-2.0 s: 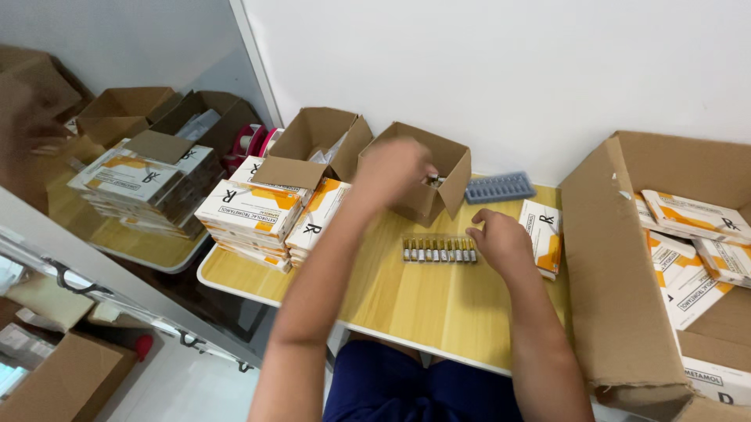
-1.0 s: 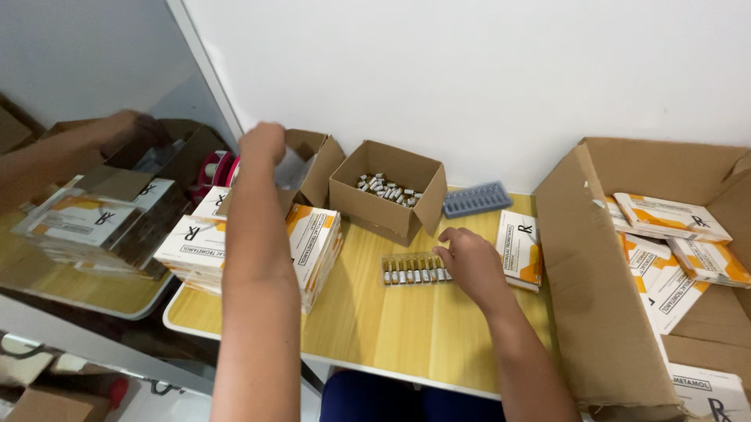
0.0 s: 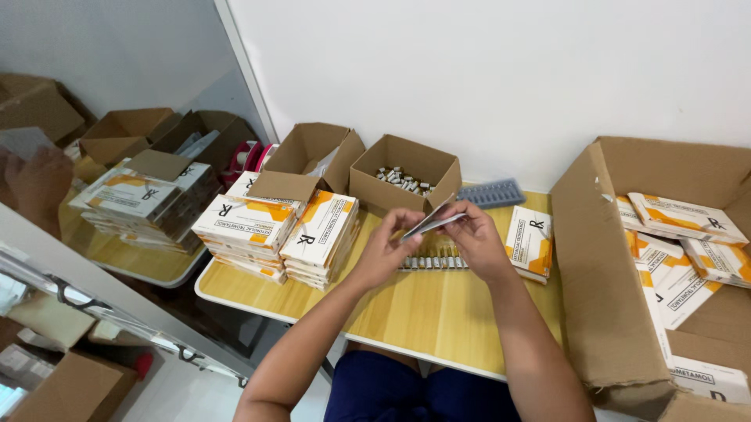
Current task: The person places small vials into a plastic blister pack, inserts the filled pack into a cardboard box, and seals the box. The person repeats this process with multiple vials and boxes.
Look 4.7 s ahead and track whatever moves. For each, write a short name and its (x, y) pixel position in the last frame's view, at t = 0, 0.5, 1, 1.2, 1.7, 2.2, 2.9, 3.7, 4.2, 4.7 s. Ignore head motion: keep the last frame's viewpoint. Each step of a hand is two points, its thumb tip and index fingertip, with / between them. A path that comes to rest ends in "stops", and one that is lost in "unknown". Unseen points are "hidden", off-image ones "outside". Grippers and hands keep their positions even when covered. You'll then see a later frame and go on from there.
clear blister tray filled with vials: (434, 258) (426, 243) (421, 248) (415, 275) (416, 265) (422, 261) hidden hidden hidden hidden
folded white paper leaflet: (434, 220) (401, 258) (395, 272) (392, 260) (400, 248) (409, 253) (418, 255) (512, 228) (498, 236) (488, 237)
white and orange Rx carton: (530, 243) (530, 243) (530, 243) (530, 243) (530, 243) (530, 243) (530, 243) (505, 256) (438, 281) (428, 279)
left hand: (420, 236)/(417, 223) (380, 242)/(383, 225) (381, 264)/(374, 238) (387, 261)/(374, 234) (378, 253)/(381, 246) (390, 251)/(394, 252) (411, 247)/(414, 245) (505, 288)/(506, 280) (470, 314)/(475, 278) (459, 306)/(476, 297)
right hand: (448, 222)/(445, 217) (439, 259)/(432, 240) (430, 269)/(426, 242) (425, 300)/(416, 270) (417, 288)/(415, 239) (422, 284)/(426, 237) (423, 279)/(422, 250) (504, 243)/(534, 219) (491, 253)/(515, 232) (482, 258)/(504, 235)

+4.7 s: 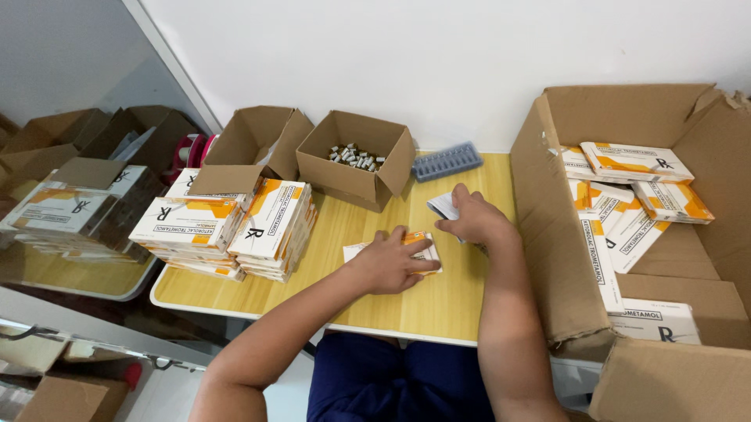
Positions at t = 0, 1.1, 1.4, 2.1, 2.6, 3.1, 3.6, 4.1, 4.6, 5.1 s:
clear blister tray filled with vials: hidden (419, 220) (416, 227) (407, 251) (371, 248) (388, 245) (404, 239) (416, 237) stops
folded white paper leaflet: (444, 206) (402, 235) (406, 249) (409, 248) hidden hidden hidden (396, 247) (392, 241) (398, 234)
white and orange Rx carton: (393, 257) (360, 259) (357, 255) (358, 262) (355, 261) (355, 262) (355, 260) (354, 259) (352, 265) (352, 257)
left hand: (421, 279)/(437, 267) (389, 276)/(407, 262) (386, 276)/(405, 250) (387, 278)/(392, 229) (386, 277)/(385, 224) (386, 277)/(385, 225) (387, 275)/(384, 226) (383, 277)/(379, 227) (379, 279)/(384, 240) (386, 271)/(388, 233)
right hand: (440, 228)/(460, 202) (428, 246)/(409, 241) (426, 253)/(410, 249) (416, 235)/(418, 230) (407, 222)/(403, 213) (422, 231)/(419, 220) (459, 221)/(446, 209) (405, 243)/(398, 231) (399, 246)/(396, 240) (389, 242)/(392, 229)

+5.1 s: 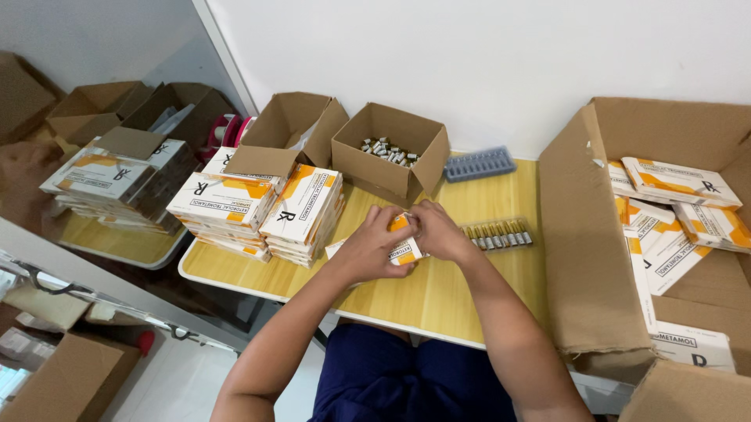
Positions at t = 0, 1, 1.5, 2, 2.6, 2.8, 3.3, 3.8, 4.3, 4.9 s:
clear blister tray filled with vials: (495, 236) (495, 236) (476, 233) (472, 226) (430, 236) (426, 235) (425, 226) (418, 234) (442, 224) (464, 215)
folded white paper leaflet: (422, 232) (435, 220) (401, 211) (378, 206) (398, 231) (399, 224) (400, 223) (393, 232) (404, 218) (439, 216)
left hand: (409, 267)/(415, 230) (422, 266)/(407, 207) (409, 241)/(376, 196) (365, 220)/(353, 192) (377, 224)/(373, 196) (358, 215)/(378, 210) (376, 219)/(385, 215) (386, 225)/(393, 223) (383, 208)/(393, 208) (415, 268)/(426, 254)
right hand: (411, 239)/(415, 226) (449, 206)/(454, 197) (463, 257)/(467, 208) (464, 247)/(472, 209) (419, 260)/(416, 222) (418, 257)/(412, 214) (412, 254)/(416, 204) (405, 265)/(403, 207) (418, 240)/(410, 214) (454, 240)/(448, 214)

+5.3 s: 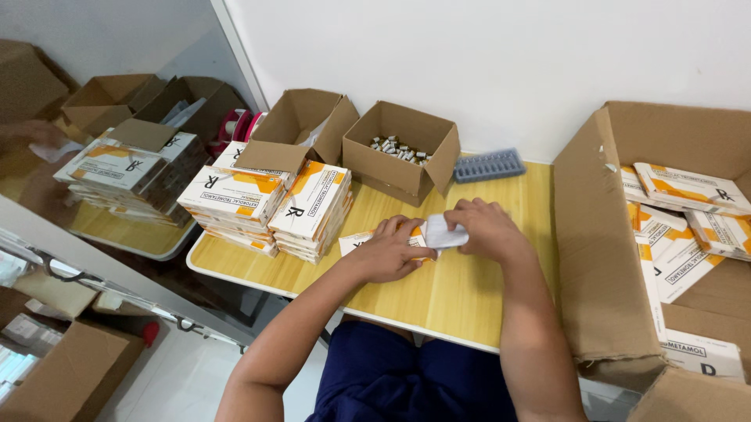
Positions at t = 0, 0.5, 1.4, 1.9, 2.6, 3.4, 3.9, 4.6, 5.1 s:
clear blister tray filled with vials: (470, 225) (456, 236) (438, 239) (435, 223) (433, 227) (426, 224) hidden hidden hidden
folded white paper leaflet: (445, 232) (436, 246) hidden hidden hidden hidden hidden hidden hidden
white and orange Rx carton: (388, 245) (385, 248) (382, 246) (384, 238) (384, 239) (384, 237) (442, 195) (441, 186) (439, 186)
left hand: (420, 266)/(434, 261) (411, 271)/(428, 232) (417, 267)/(419, 220) (421, 255)/(415, 209) (422, 256)/(417, 211) (421, 251)/(411, 205) (460, 219)/(427, 168) (469, 202)/(428, 154) (469, 204)/(426, 157)
right hand: (464, 253)/(456, 233) (442, 269)/(431, 239) (438, 238)/(441, 219) (439, 244)/(436, 196) (435, 248)/(429, 208) (434, 227)/(428, 196) (455, 191)/(458, 166) (459, 182)/(460, 174) (458, 179)/(461, 174)

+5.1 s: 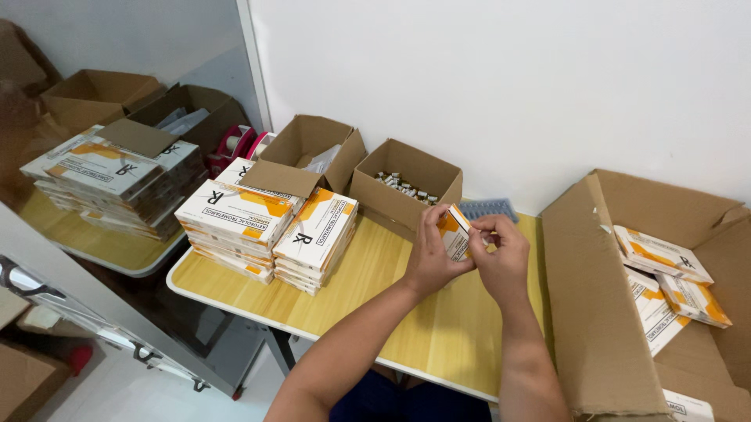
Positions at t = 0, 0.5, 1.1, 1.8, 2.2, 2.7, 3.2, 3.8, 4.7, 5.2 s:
white and orange Rx carton: (454, 233) (451, 233) (452, 233) (448, 221) (333, 224) (319, 225) stops
bluish stack of empty blister trays: (486, 211) (486, 211) (486, 211) (486, 211) (486, 211) (486, 211) (488, 214) (505, 232) (490, 220) (491, 223)
left hand: (480, 254)/(444, 205) (478, 249)/(442, 204) (472, 247)/(436, 202) (463, 249)/(449, 197) (363, 238)/(350, 200) (354, 220)/(347, 191) (490, 253)/(491, 231) (488, 248)/(473, 211) (509, 241)/(491, 206) (512, 245)/(493, 212)
right hand: (472, 229)/(475, 225) (469, 228)/(471, 222) (460, 237)/(459, 223) (497, 230)/(505, 213) (488, 222)/(496, 212) (468, 228)/(473, 219) (520, 230)/(524, 221) (497, 239)/(503, 229) (511, 216)/(506, 215) (513, 218)/(507, 220)

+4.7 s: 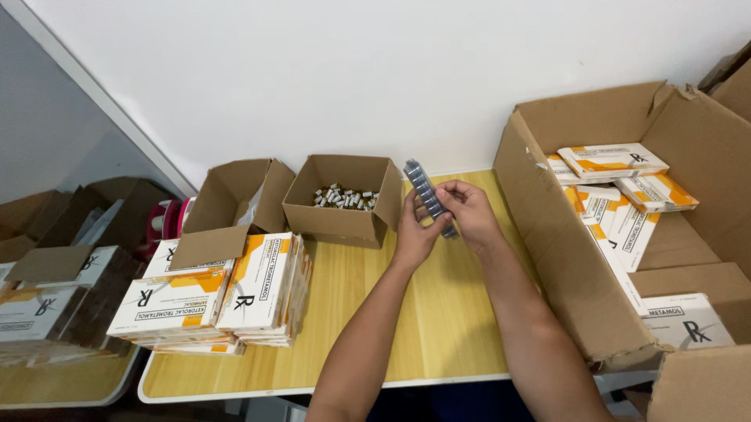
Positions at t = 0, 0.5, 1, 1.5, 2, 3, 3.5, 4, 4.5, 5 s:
bluish stack of empty blister trays: (429, 198) (433, 201) (408, 189) (401, 187) (447, 183) (441, 186) (435, 191) stops
clear empty blister tray: hidden hidden (469, 179) (427, 254) (427, 254) (427, 254) (420, 252) (406, 292) stops
small white-labelled vial: hidden hidden hidden hidden hidden hidden hidden (338, 162) (375, 248) (371, 303)
left hand: (449, 216)/(421, 187) (452, 218)/(424, 193) (426, 200)/(414, 178) (399, 196)/(404, 175) (438, 216)/(421, 193) (345, 194)/(344, 192) (340, 196)/(340, 196) (339, 162)/(337, 157) (373, 264)/(356, 243) (365, 281)/(367, 276)
right hand: (440, 191)/(437, 191) (447, 189)/(442, 193) (485, 172)/(485, 173) (446, 193)/(429, 205) (478, 189)/(474, 186) (448, 198)/(461, 185) (415, 239)/(419, 234) (386, 248)/(405, 250) (381, 242)/(379, 241) (369, 294)/(368, 295)

